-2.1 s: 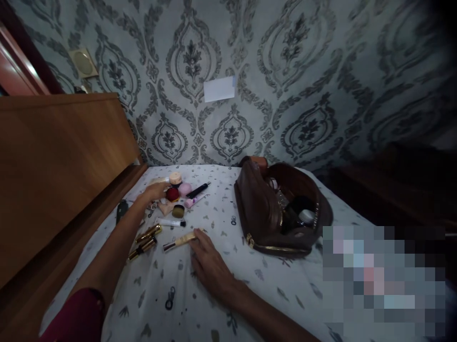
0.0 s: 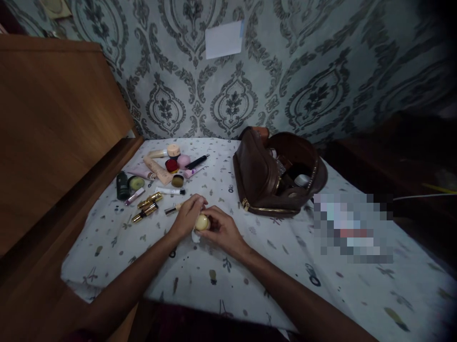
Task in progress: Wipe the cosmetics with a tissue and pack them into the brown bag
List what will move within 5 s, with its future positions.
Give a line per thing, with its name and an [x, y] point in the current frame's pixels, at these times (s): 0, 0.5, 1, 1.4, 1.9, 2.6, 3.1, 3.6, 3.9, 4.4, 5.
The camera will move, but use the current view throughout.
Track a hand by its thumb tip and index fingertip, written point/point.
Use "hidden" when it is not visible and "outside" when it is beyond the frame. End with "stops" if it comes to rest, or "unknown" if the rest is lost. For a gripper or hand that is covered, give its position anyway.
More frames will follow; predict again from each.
small cream jar with gold lid: [202, 223] [209, 208] [204, 217] [202, 218] [212, 213] [210, 215] [220, 207] [220, 204] [216, 207] [213, 208] [210, 208]
white tissue: [196, 235] [204, 227] [200, 231] [195, 229] [195, 222] [196, 213] [213, 222] [201, 204] [209, 207] [205, 204] [202, 209]
right hand: [196, 231]/[197, 216] [204, 215]/[206, 202] [200, 223]/[201, 209] [199, 226]/[200, 210] [209, 220]/[206, 204] [202, 224]/[205, 208] [214, 212]/[221, 204] [220, 205]/[220, 200] [211, 214]/[212, 199] [208, 218]/[211, 203] [206, 218]/[215, 206]

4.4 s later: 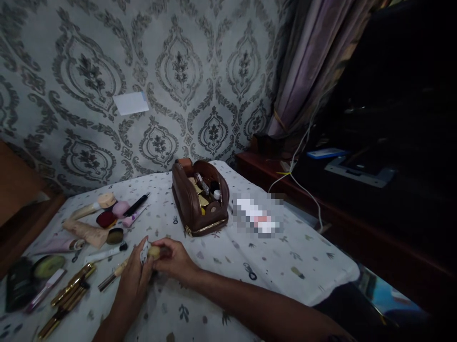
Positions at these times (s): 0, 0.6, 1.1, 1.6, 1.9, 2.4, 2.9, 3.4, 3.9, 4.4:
small cream jar with gold lid: [154, 253] [148, 256] [147, 255] [149, 256] [146, 264] [158, 254] [153, 247] stops
white tissue: [144, 253] [140, 261] [137, 260] [136, 260] [139, 260] [154, 255] [144, 254] [144, 253] [142, 258] [141, 269]
left hand: [149, 254]/[146, 239] [153, 257]/[147, 253] [148, 253]/[146, 260] [141, 252]/[142, 264] [137, 254]/[147, 256] [148, 261]/[155, 249] [143, 254]/[146, 241] [142, 256]/[149, 247] [140, 255]/[148, 245] [143, 254]/[150, 252]
right hand: [145, 269]/[150, 248] [143, 271]/[154, 250] [142, 272]/[153, 254] [141, 272]/[151, 253] [141, 277]/[146, 260] [144, 269]/[150, 252] [148, 259]/[156, 243] [154, 245]/[154, 236] [151, 249]/[151, 243] [151, 251]/[155, 238]

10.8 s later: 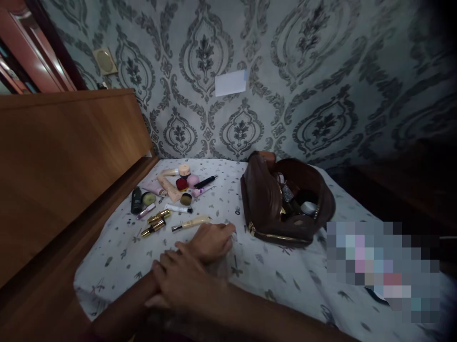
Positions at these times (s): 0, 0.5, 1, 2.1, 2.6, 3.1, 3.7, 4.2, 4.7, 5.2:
white tissue: [230, 231] [218, 216] hidden [176, 206] [180, 239] [178, 239] [187, 226] [199, 217] [200, 219] [204, 224]
pink tube with silver cap: [152, 187] [152, 187] hidden [205, 223] [199, 235] [202, 234] [202, 234] [210, 233] [211, 231] [208, 226]
left hand: [230, 238]/[232, 236] [215, 220]/[217, 216] [158, 192]/[164, 189] [183, 211]/[185, 206] [188, 213]/[184, 228] [184, 212]/[188, 223] [188, 203]/[191, 203] [194, 213]/[201, 210] [208, 219]/[202, 212] [215, 228]/[211, 224]
right hand: [144, 297]/[155, 273] [114, 329]/[122, 314] [186, 266]/[191, 282] [212, 233]/[208, 231] [208, 249]/[202, 231] [210, 241]/[201, 230] [206, 247]/[201, 226] [207, 243]/[210, 219] [209, 247]/[215, 218] [206, 251]/[211, 219]

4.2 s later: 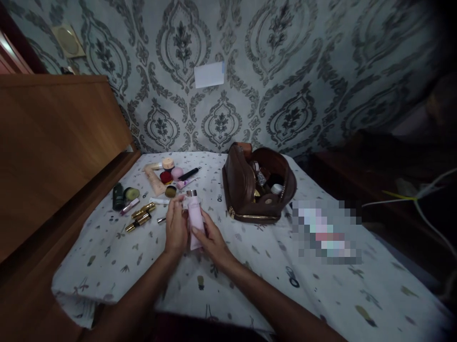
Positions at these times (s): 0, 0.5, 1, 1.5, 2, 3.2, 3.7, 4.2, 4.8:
white tissue: [184, 205] [184, 206] [189, 211] [180, 230] hidden [156, 217] hidden hidden [234, 241]
pink tube with silver cap: [196, 220] [197, 219] [195, 216] [176, 236] [170, 234] [177, 215] [180, 207] [185, 205] [243, 220]
left hand: [179, 201]/[186, 198] [192, 205]/[187, 200] [199, 213]/[196, 210] [185, 242]/[191, 228] [201, 240]/[209, 219] [163, 210]/[152, 192] [189, 216]/[195, 230] unknown
right hand: [192, 228]/[195, 206] [194, 231]/[199, 205] [192, 235]/[196, 207] [196, 223]/[192, 218] [196, 227]/[199, 226] [194, 228]/[192, 221] [197, 227]/[193, 217] [199, 228]/[192, 226] [272, 206]/[262, 206]

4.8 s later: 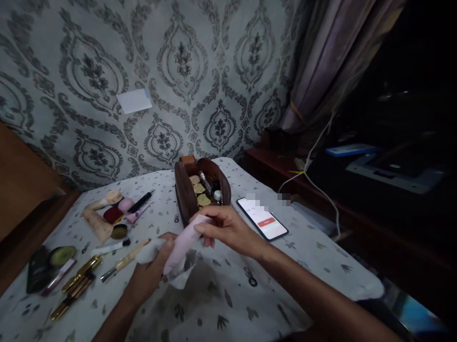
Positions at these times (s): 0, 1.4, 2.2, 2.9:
white tissue: [179, 274] [186, 217] [181, 227] [186, 227]
pink tube with silver cap: [184, 244] [197, 183] [197, 184] [197, 187]
left hand: [172, 237]/[179, 246] [190, 201]/[196, 193] [180, 215]/[190, 196] [182, 224]/[192, 197]
right hand: [194, 226]/[191, 226] [195, 173]/[200, 178] [197, 174]/[192, 176] [197, 173]/[196, 179]

